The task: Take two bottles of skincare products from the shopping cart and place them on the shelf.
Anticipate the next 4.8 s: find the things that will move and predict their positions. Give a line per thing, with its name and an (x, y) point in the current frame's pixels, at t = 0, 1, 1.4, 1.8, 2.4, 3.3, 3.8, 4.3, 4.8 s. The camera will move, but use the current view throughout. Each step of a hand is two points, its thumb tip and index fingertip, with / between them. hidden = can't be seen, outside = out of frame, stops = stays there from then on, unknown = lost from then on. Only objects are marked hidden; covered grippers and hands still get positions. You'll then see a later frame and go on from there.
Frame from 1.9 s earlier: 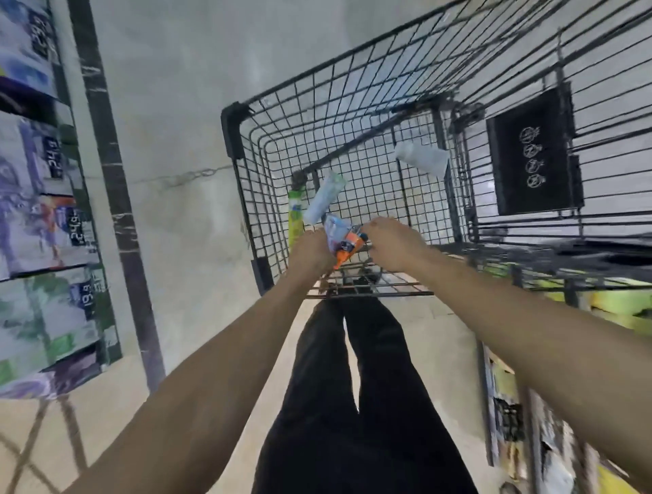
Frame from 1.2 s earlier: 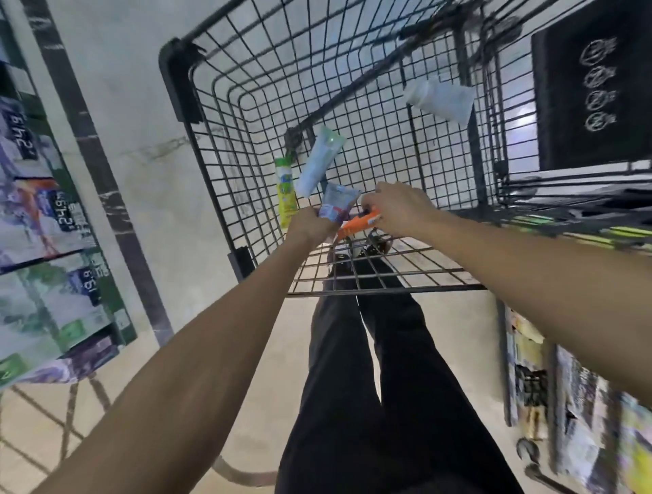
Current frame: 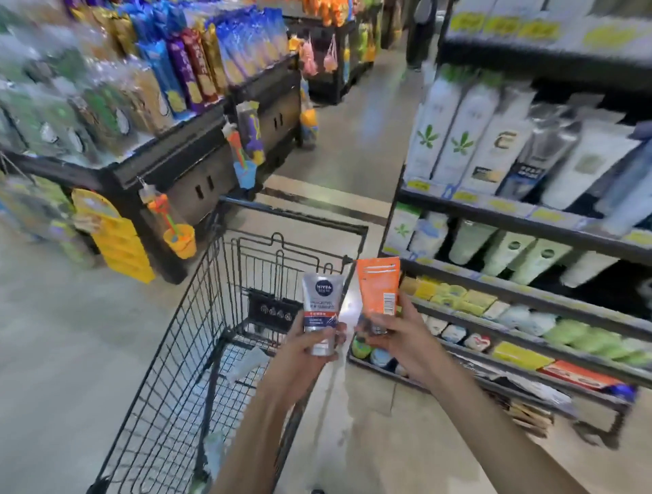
orange L'Oreal Men Expert tube: (379, 293) outside outside outside outside outside stops
white and navy Nivea Men tube: (322, 312) outside outside outside outside outside outside outside outside
left hand: (335, 340)/(332, 313) outside outside outside outside outside outside outside outside
right hand: (367, 321)/(374, 295) outside outside outside outside outside outside stops

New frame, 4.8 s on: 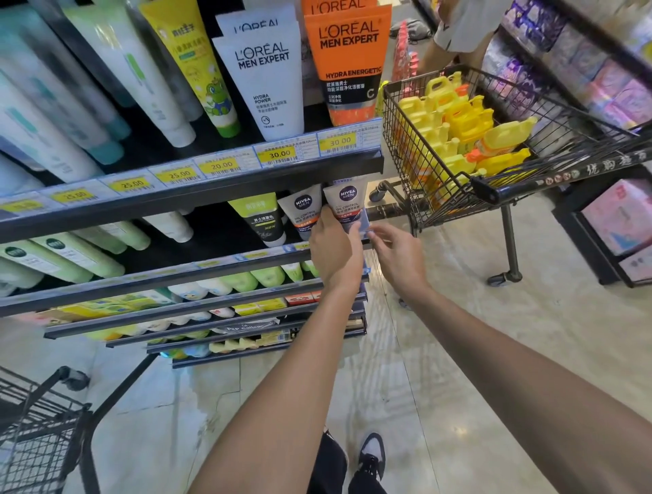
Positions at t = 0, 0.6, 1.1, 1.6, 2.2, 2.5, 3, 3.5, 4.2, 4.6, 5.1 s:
left hand: (358, 220)/(330, 208) (333, 262)/(315, 241) (121, 404)/(109, 379) outside outside outside outside outside outside outside outside
right hand: (369, 232)/(368, 227) (353, 261)/(359, 237) (181, 357)/(189, 314) outside outside outside outside outside outside outside outside

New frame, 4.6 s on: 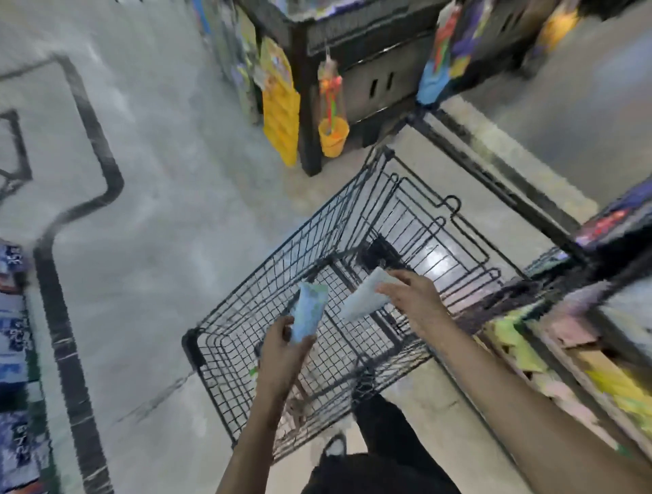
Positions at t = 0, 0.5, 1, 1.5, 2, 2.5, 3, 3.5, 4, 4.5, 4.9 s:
white tube with light green top: (308, 312) (450, 344) outside outside outside hidden hidden hidden hidden hidden hidden
plain white tube: (368, 295) (581, 450) outside hidden hidden hidden hidden hidden hidden hidden hidden
left hand: (315, 337)/(304, 322) (472, 417)/(455, 350) outside outside outside unknown
right hand: (377, 292)/(383, 279) (593, 415)/(592, 379) outside unknown

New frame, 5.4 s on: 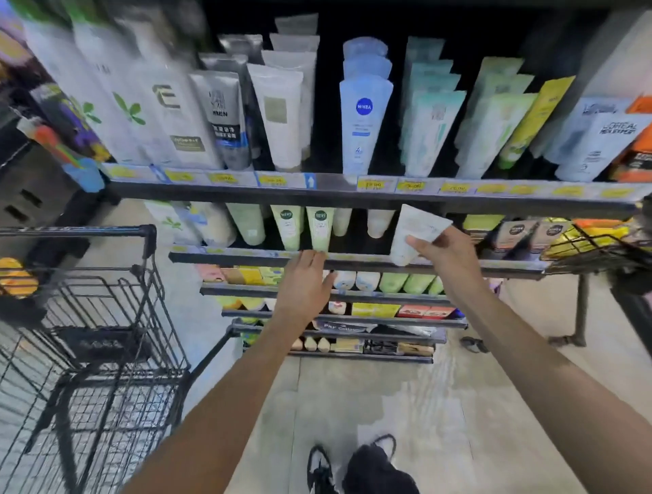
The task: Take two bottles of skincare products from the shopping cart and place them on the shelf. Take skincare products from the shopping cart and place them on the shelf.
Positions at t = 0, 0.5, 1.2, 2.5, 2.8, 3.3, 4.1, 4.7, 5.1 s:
plain white tube: (416, 234) (394, 230) (385, 229) stops
left hand: (332, 272)/(322, 255) (317, 275)/(313, 257) (316, 278)/(313, 256) outside outside outside outside outside outside
right hand: (409, 239)/(415, 224) (388, 235)/(394, 221) (385, 241)/(388, 219) (149, 478)/(138, 438) outside outside outside outside outside

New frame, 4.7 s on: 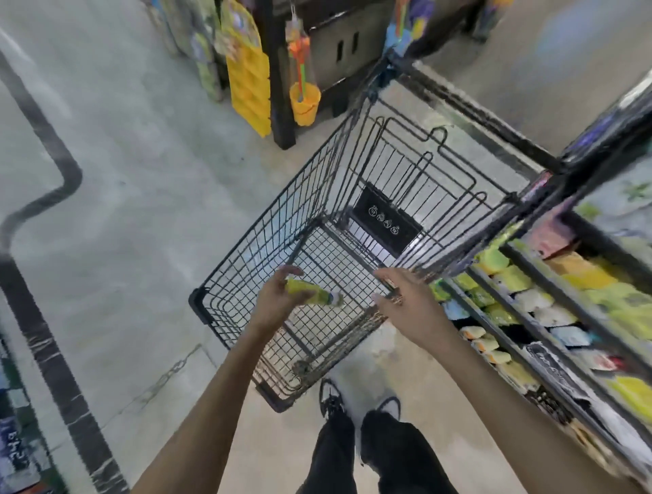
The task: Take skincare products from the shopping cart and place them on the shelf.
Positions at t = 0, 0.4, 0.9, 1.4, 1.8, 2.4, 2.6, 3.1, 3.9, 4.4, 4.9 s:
yellow tube with green cap: (311, 292) (437, 266) outside outside outside outside outside outside outside outside outside
left hand: (311, 294)/(304, 276) (481, 279)/(470, 272) outside outside outside outside outside outside outside outside outside
right hand: (373, 295)/(371, 273) (459, 320)/(462, 281) outside unknown

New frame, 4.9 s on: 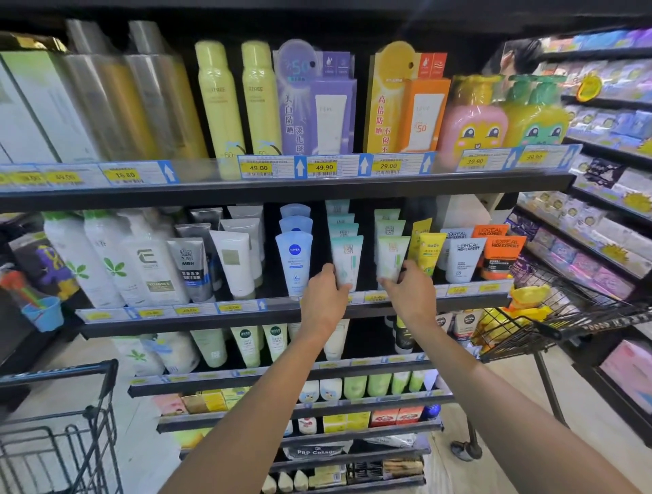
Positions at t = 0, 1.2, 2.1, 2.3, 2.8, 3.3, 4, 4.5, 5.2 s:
left hand: (350, 284)/(340, 275) (299, 283)/(278, 271) (251, 284)/(229, 273) (243, 282)/(220, 275) (200, 260)/(178, 232) (201, 263)/(179, 236) (384, 300)/(376, 288) (446, 293)/(449, 264) (443, 294)/(432, 269)
right hand: (379, 277)/(392, 273) (337, 285)/(356, 267) (344, 291)/(366, 268) (345, 292)/(367, 269) (346, 294)/(367, 272) (353, 292)/(371, 270) (493, 274)/(519, 266) (492, 271)/(517, 253) (490, 271)/(504, 258)

